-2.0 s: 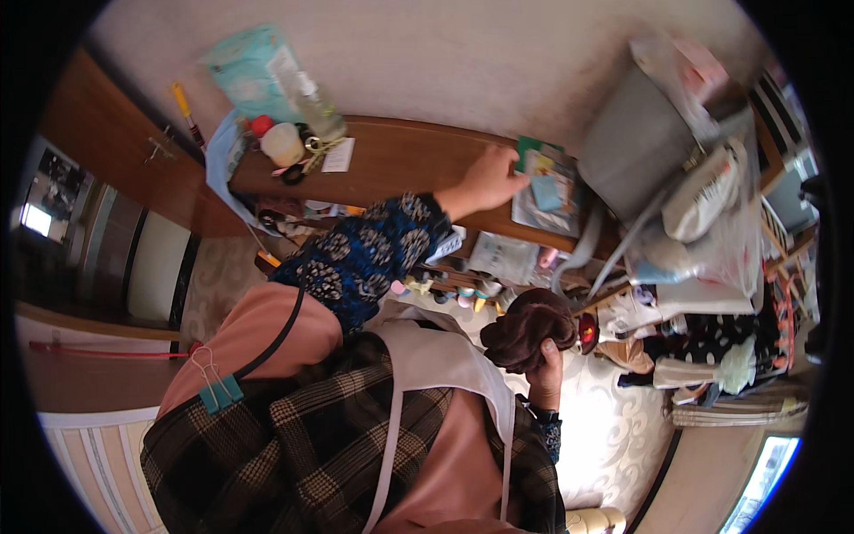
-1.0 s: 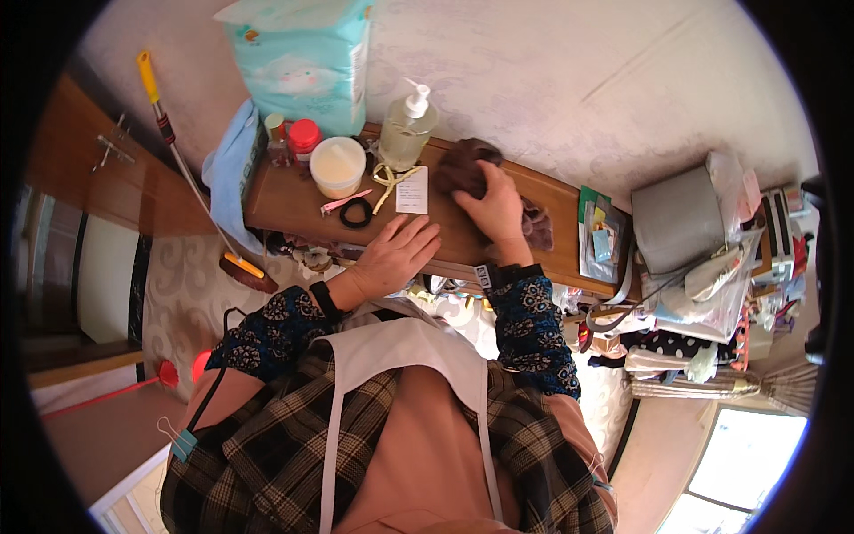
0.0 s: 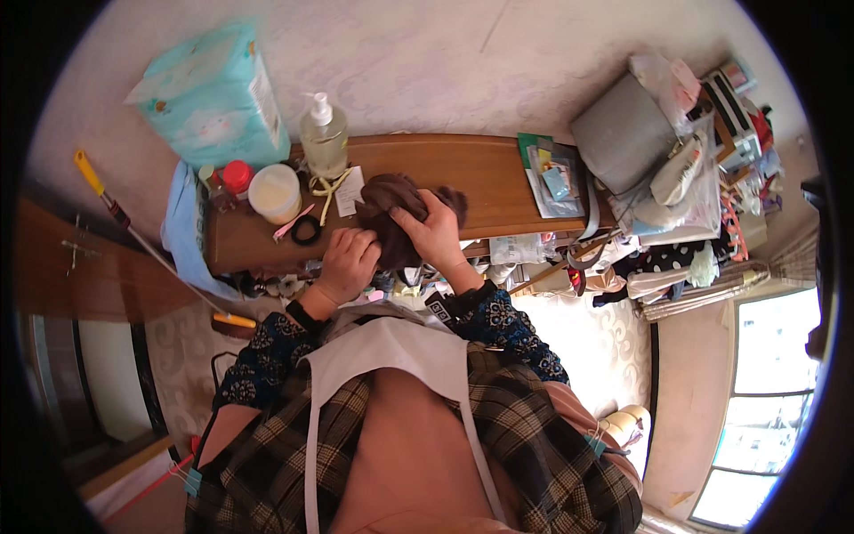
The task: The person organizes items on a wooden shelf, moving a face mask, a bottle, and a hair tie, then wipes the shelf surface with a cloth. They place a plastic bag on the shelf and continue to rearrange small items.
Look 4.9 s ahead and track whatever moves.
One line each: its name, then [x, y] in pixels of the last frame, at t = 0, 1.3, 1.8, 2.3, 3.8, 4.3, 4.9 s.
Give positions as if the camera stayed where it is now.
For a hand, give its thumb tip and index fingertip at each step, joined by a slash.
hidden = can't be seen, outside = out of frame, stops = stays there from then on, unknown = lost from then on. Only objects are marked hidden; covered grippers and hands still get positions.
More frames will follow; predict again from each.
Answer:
brown cloth: [398, 214] [471, 243] [489, 260] [542, 257] [531, 240] [430, 172] [435, 170]
clear pump bottle: [324, 140] [325, 138] [502, 121] [534, 139] [555, 146] stops
gold hair claw clip: [328, 192] [328, 192] [328, 192] [328, 192] hidden [331, 189] [351, 197]
left hand: [374, 257]/[376, 247] [339, 137]/[300, 104] [509, 125]/[487, 83] [541, 140]/[527, 102] [399, 163]/[378, 129] [343, 223]/[326, 190] [332, 220]/[335, 199]
right hand: [396, 211]/[404, 195] [487, 245]/[476, 218] [502, 267]/[489, 237] [554, 265]/[543, 237] [550, 238]/[528, 213] [433, 189]/[444, 154] [438, 188]/[448, 157]

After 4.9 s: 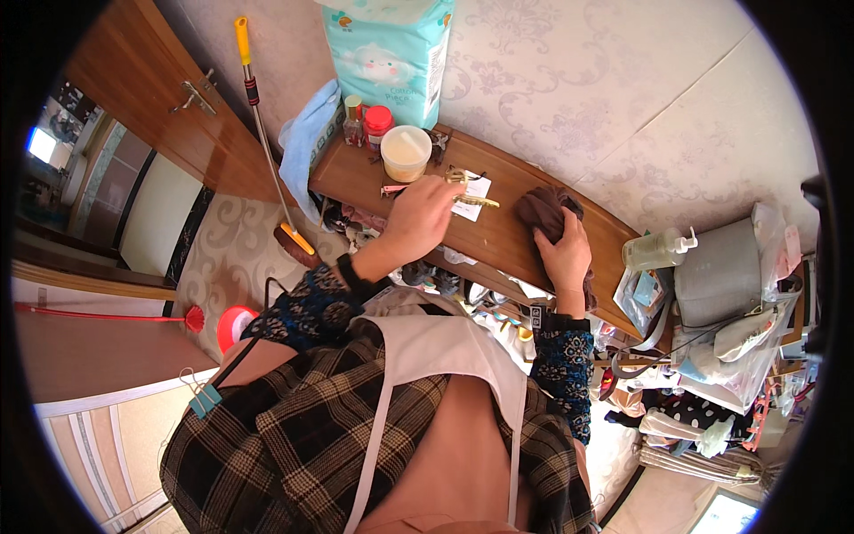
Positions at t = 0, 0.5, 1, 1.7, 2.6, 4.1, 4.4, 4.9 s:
brown cloth: [547, 214] [514, 182] [560, 237] [555, 237] [552, 234] [488, 197] [508, 238] [535, 259]
gold hair claw clip: [468, 194] [346, 146] [350, 152] stops
white and brown paper tag: [471, 199] [471, 199] [471, 199] [471, 199] hidden [429, 246] stops
small brown hair clip: [439, 144] [439, 144] [439, 144] hidden [450, 159] hidden hidden hidden
left hand: [443, 203]/[455, 188] [345, 171]/[339, 151] [380, 184]/[378, 158] [451, 170]/[453, 167] [468, 187]/[476, 172] [413, 247]/[413, 216] stops
right hand: [541, 230]/[564, 209] [508, 191]/[531, 173] [563, 247]/[582, 225] [552, 241]/[572, 219] [552, 236]/[571, 215] [492, 202]/[503, 175] [523, 254]/[527, 224] [546, 265]/[550, 239]

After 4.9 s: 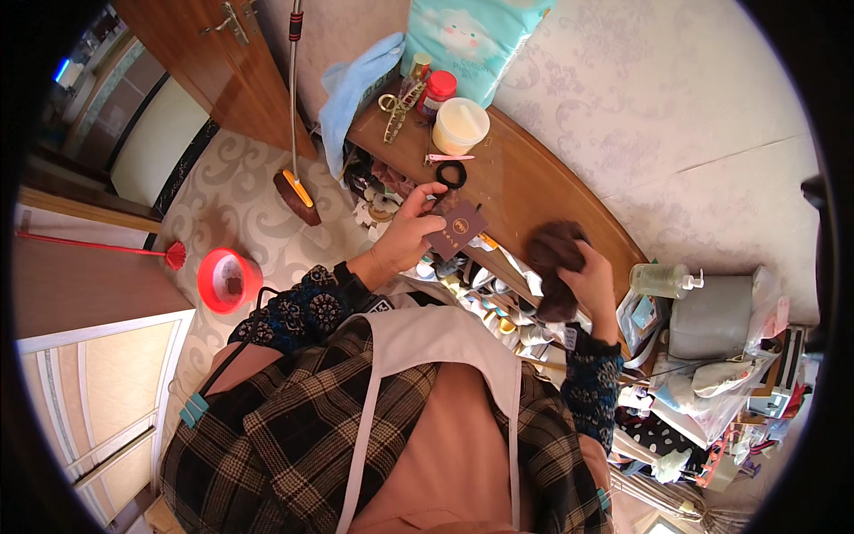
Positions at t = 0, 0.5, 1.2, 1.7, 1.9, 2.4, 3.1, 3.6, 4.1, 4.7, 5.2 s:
brown cloth: [555, 260] [489, 193] [597, 304] [595, 299] [593, 300] [596, 305] [593, 246] stops
white and brown paper tag: [455, 228] [455, 226] [461, 230] [485, 200] [493, 190] [512, 166] stops
black hair tie: [451, 174] [451, 174] [451, 174] [451, 174] [451, 174] [451, 174] [447, 172] [451, 268] [445, 334] [441, 406] [445, 390]
left hand: [443, 223]/[446, 189] [441, 221]/[444, 188] [449, 220]/[457, 183] [520, 177]/[542, 161] [521, 189]/[540, 163] [421, 176]/[422, 166] [437, 163]/[443, 157] [435, 250]/[444, 243] [435, 316]/[446, 315] [414, 310]/[425, 301] [394, 300]/[405, 290]
right hand: [562, 268]/[571, 244] [498, 203]/[504, 175] [602, 316]/[618, 299] [597, 313]/[616, 296] [597, 313]/[615, 296] [601, 314]/[618, 298] [599, 259]/[621, 246] [463, 299]/[477, 271] [450, 341]/[455, 334] [452, 404]/[449, 402] [449, 395]/[452, 391]

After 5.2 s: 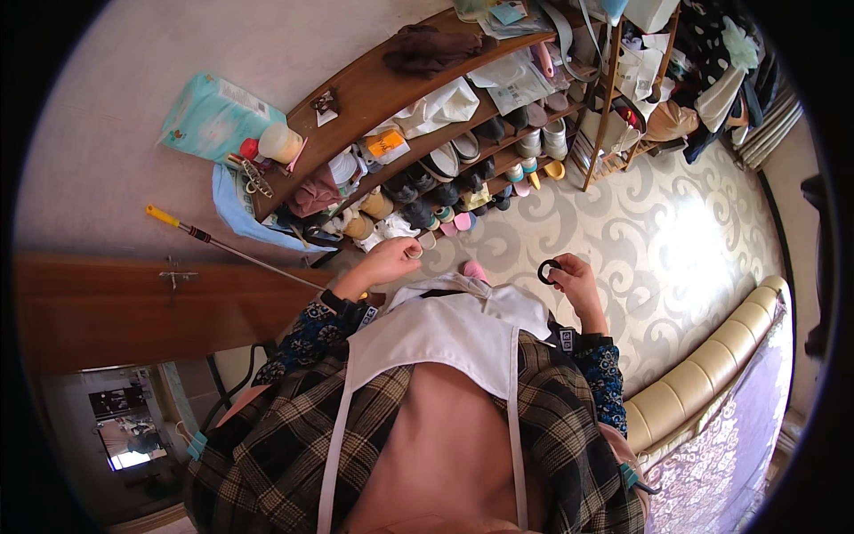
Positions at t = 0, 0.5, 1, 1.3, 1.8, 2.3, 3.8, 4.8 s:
black hair tie: [550, 272] [546, 211] [507, 80] [511, 84] [532, 120] [527, 179] [364, 92] [364, 92]
clear plastic zip bag: [510, 77] [510, 77] [510, 77] [532, 67] [540, 59] [529, 93] [389, 219] [427, 201]
white wet wipes pack: [519, 89] [519, 89] [519, 89] [519, 89] [519, 89] [519, 89] [519, 89] [519, 113]
left hand: [418, 265]/[419, 250] [402, 276]/[401, 263] [369, 274]/[370, 263] [361, 254]/[362, 243] [493, 135]/[491, 134] [491, 119]/[501, 122] [356, 262]/[368, 254] [378, 244]/[390, 238]
right hand: [553, 271]/[552, 266] [546, 207]/[547, 201] [515, 68]/[523, 72] [520, 74]/[515, 75] [545, 107]/[538, 109] [531, 158]/[527, 160] [527, 108]/[536, 113] [553, 164]/[554, 145]

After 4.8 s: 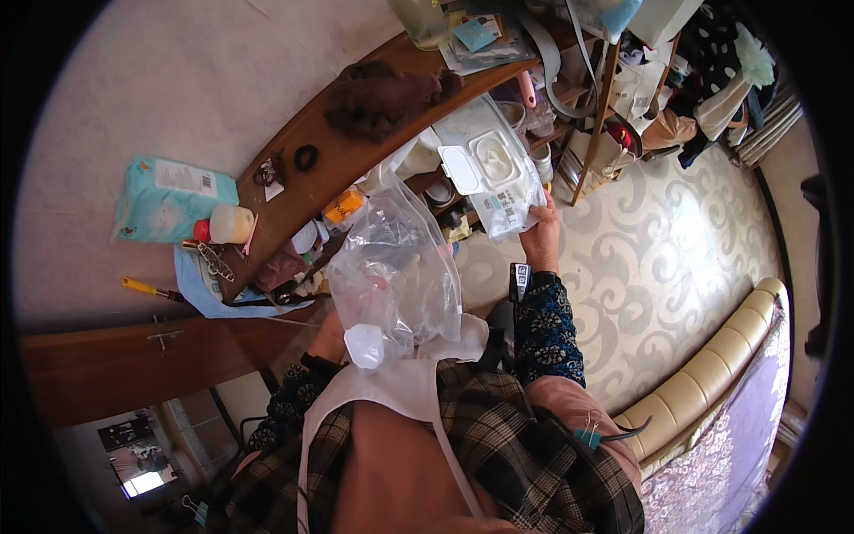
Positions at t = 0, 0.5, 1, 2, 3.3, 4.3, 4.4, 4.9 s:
clear plastic zip bag: [394, 267] [387, 276] [389, 273] [374, 286] [398, 284] [469, 260] [464, 244] [461, 261]
white wet wipes pack: [490, 164] [490, 172] [478, 168] [460, 126] [479, 112] stops
left hand: [347, 313]/[360, 305] [342, 309]/[355, 301] [340, 309]/[353, 302] [338, 323]/[349, 318] [362, 323]/[373, 318] [419, 314]/[406, 249] [427, 298]/[415, 252] [347, 246]/[349, 243]
right hand: [533, 208]/[534, 183] [544, 217]/[529, 200] [498, 180]/[495, 180] [470, 123]/[467, 123] [465, 140]/[481, 132] [538, 247]/[534, 223] [532, 247]/[529, 219] [588, 249]/[584, 243]

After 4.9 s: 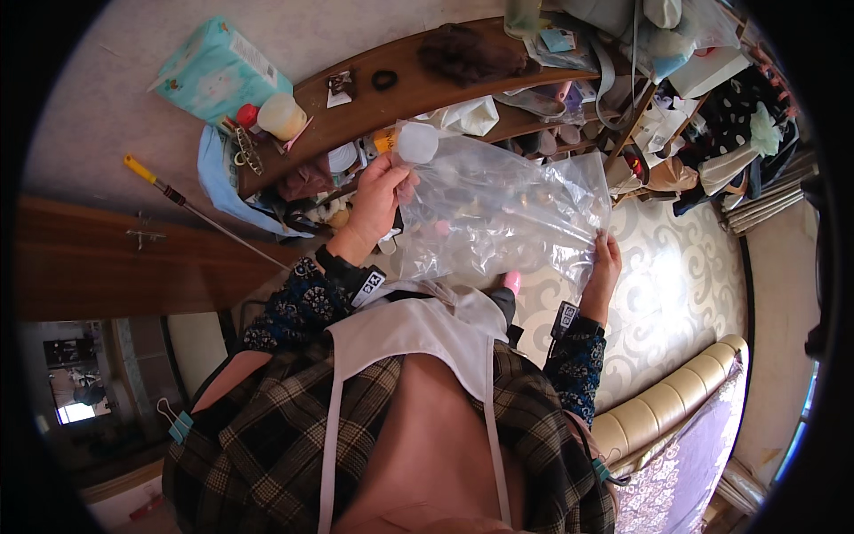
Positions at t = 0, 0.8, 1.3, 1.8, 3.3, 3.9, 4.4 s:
clear plastic zip bag: [500, 211] [472, 224] [458, 232] [448, 202] [443, 225] [419, 247] [466, 270]
white wet wipes pack: [531, 101] [531, 101] [531, 101] [531, 101] hidden [549, 215] [532, 287]
left hand: [402, 166]/[405, 165] [381, 170]/[382, 176] [359, 190]/[360, 185] [449, 220]/[441, 199] [409, 235]/[410, 236] [398, 236]/[392, 229] [453, 224]/[449, 222]
right hand: [601, 235]/[598, 230] [565, 253]/[565, 255] [556, 248]/[555, 250] [498, 222]/[501, 221] [521, 93]/[523, 89] [577, 219]/[568, 195] [557, 270]/[544, 253]

